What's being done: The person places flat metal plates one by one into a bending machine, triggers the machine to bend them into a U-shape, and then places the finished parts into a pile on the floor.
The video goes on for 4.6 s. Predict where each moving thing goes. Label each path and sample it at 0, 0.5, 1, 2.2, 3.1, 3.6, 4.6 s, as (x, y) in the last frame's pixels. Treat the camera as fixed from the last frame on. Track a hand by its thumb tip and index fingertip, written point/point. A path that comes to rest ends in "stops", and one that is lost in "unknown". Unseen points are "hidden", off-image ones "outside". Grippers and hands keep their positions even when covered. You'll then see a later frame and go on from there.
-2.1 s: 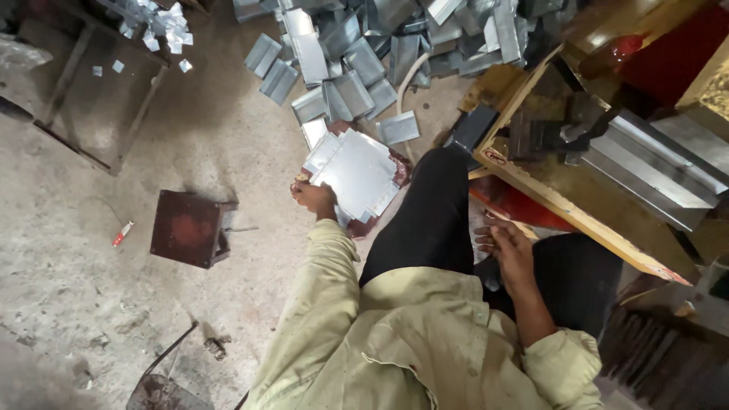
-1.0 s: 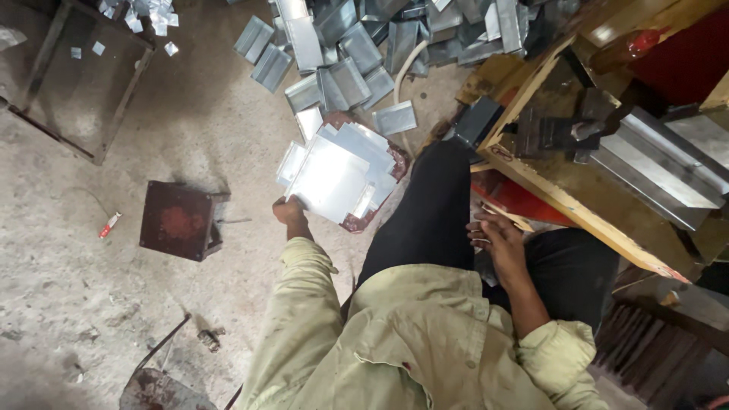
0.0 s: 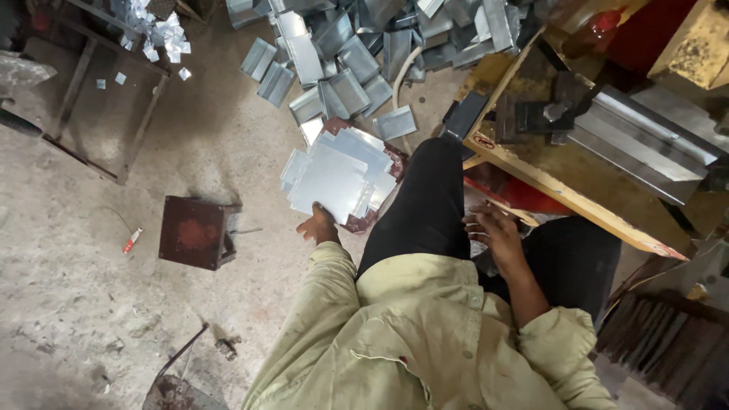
notched metal plate: (328, 184) (329, 184) (332, 184) (570, 213) (601, 177) (608, 171) (600, 174)
left hand: (315, 200)/(302, 229) (309, 192)/(287, 212) (298, 197)/(291, 199) (518, 194)/(517, 190) (525, 157)/(533, 171) (516, 156)/(544, 169) (530, 173)/(536, 169)
right hand: (482, 215)/(473, 210) (479, 218)/(471, 214) (475, 220)/(467, 216) (602, 273)/(605, 246) (678, 240)/(663, 214) outside/(667, 192) (638, 250)/(614, 230)

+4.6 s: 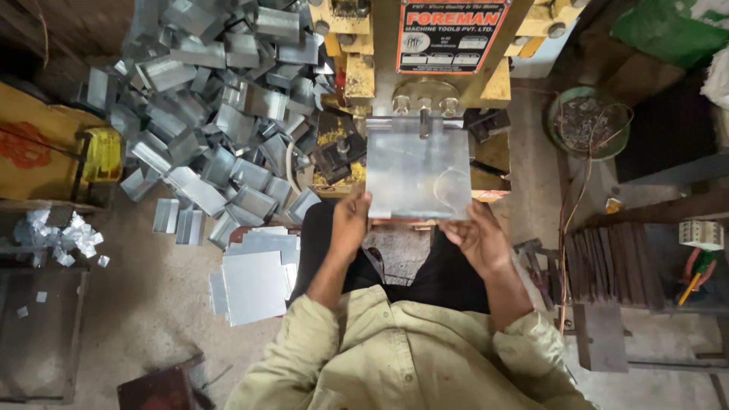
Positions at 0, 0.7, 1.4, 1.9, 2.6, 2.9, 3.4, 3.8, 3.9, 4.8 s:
notched metal plate: (418, 171) (427, 154) (426, 160) (416, 156) (418, 147) (433, 204) (416, 161) (417, 142) (416, 143) (406, 185)
left hand: (366, 196)/(374, 191) (343, 178)/(371, 209) (391, 195)/(388, 182) (380, 199)/(382, 191) (413, 162)/(419, 178) (397, 205)/(407, 214) (385, 206)/(367, 170) (377, 171)/(365, 141) (377, 174)/(364, 145) (357, 206)/(363, 208)
right hand: (474, 207)/(456, 202) (510, 176)/(453, 182) (432, 200)/(412, 202) (423, 195)/(411, 198) (455, 197)/(434, 201) (492, 182)/(460, 178) (481, 186)/(460, 164) (443, 171)/(463, 144) (444, 171)/(463, 148) (449, 190)/(456, 181)

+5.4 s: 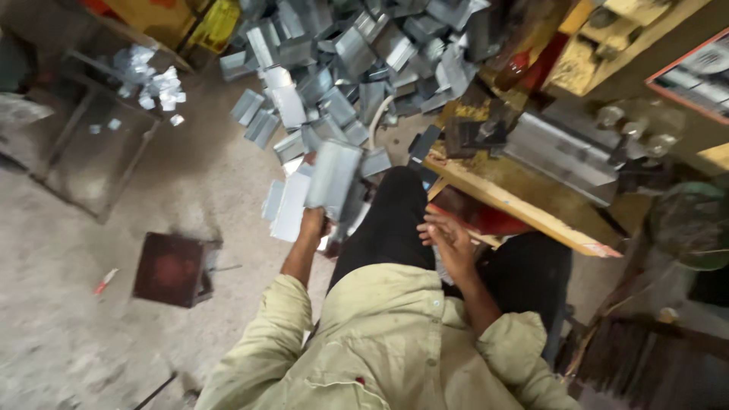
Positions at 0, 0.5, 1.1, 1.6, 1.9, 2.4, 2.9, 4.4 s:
notched metal plate: (292, 207) (292, 207) (305, 212) (302, 202) (341, 129) (502, 228) (536, 186) (527, 206)
left hand: (324, 203)/(329, 205) (332, 81)/(327, 62) (311, 222)/(315, 235) (298, 197)/(300, 203) (326, 164)/(323, 159) (458, 193)/(473, 172) (477, 189)/(483, 200) (483, 211)/(488, 198)
right hand: (431, 228)/(427, 218) (447, 227)/(443, 224) (446, 230)/(442, 227) (449, 229)/(444, 226) (469, 228)/(460, 224) (536, 280)/(527, 263) (560, 243)/(581, 222) (593, 255)/(585, 243)

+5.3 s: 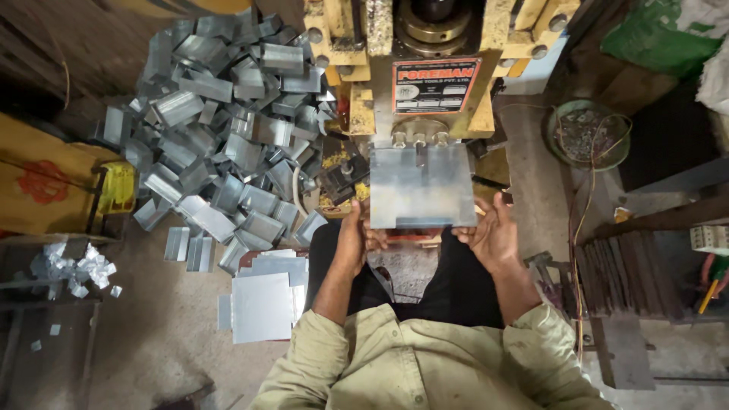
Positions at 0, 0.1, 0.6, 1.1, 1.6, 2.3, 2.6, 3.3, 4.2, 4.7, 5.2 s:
notched metal plate: (421, 187) (431, 170) (452, 182) (415, 174) (417, 176) (415, 169) (425, 210) (417, 166) (425, 162) (341, 255) (184, 98)
left hand: (354, 201)/(384, 212) (349, 203)/(383, 212) (394, 223)/(410, 220) (375, 209)/(378, 208) (393, 235)/(403, 237) (422, 177)/(436, 199) (403, 232)/(390, 251) (380, 195)/(368, 174) (388, 197)/(375, 171) (317, 272)/(307, 266) (192, 187)/(197, 168)
right hand: (502, 193)/(464, 194) (508, 189)/(466, 191) (457, 215)/(453, 206) (426, 210)/(412, 226) (429, 211)/(420, 221) (478, 221)/(452, 225) (500, 200)/(462, 193) (438, 191)/(461, 167) (457, 189)/(469, 164) (377, 260)/(374, 226) (386, 263)/(380, 259)

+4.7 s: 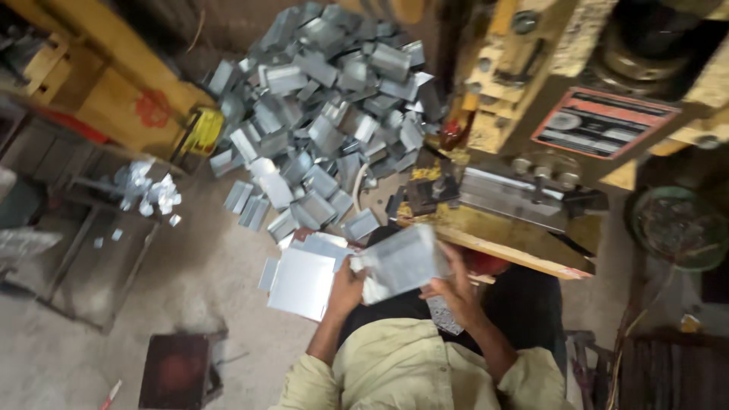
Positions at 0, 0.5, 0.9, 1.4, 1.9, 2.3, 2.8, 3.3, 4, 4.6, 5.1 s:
notched metal plate: (399, 263) (313, 79) hidden hidden hidden hidden hidden hidden hidden hidden hidden
notched metal plate: (302, 284) (302, 284) (299, 283) (302, 284) (303, 261) (423, 282) (485, 265) (499, 230) (513, 211) (509, 237) (497, 229)
left hand: (368, 270)/(359, 260) (294, 157)/(301, 142) (302, 265)/(281, 268) (307, 294)/(293, 302) (298, 264)/(294, 261) (389, 289)/(403, 282) (420, 257)/(432, 257) (446, 240)/(456, 239) (422, 231)/(450, 236) (460, 283)/(485, 261) (472, 263)/(463, 235)
right hand: (436, 281)/(442, 248) (437, 285)/(431, 280) (435, 284)/(429, 283) (443, 281)/(437, 278) (445, 282)/(438, 279) (506, 276)/(472, 278) (525, 317)/(527, 290) (544, 272)/(554, 247) (584, 244)/(546, 236) (492, 323)/(470, 315) (594, 269)/(567, 258)

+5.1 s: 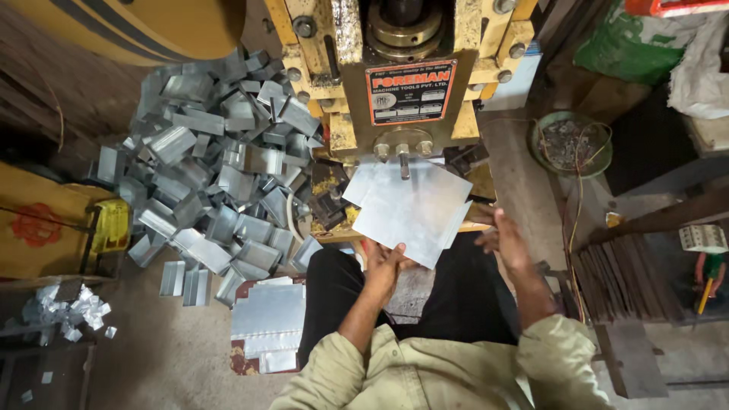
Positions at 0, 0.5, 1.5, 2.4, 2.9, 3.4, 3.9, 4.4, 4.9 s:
notched metal plate: (410, 208) (406, 227) (407, 207) (413, 199) (432, 204) (405, 197) (406, 197) (421, 215) (406, 198)
left hand: (401, 249)/(386, 226) (375, 260)/(371, 244) (366, 235)/(375, 231) (353, 235)/(391, 231) (391, 251)/(391, 237) (380, 234)/(381, 227) (398, 257)/(403, 259) (408, 238)/(408, 259) (385, 244)/(359, 212)
right hand: (503, 209)/(481, 208) (494, 233)/(450, 236) (500, 232)/(461, 227) (463, 202)/(452, 197) (436, 241)/(428, 231) (422, 234)/(412, 240) (425, 237)/(413, 240) (480, 237)/(456, 230) (429, 233)/(452, 197)

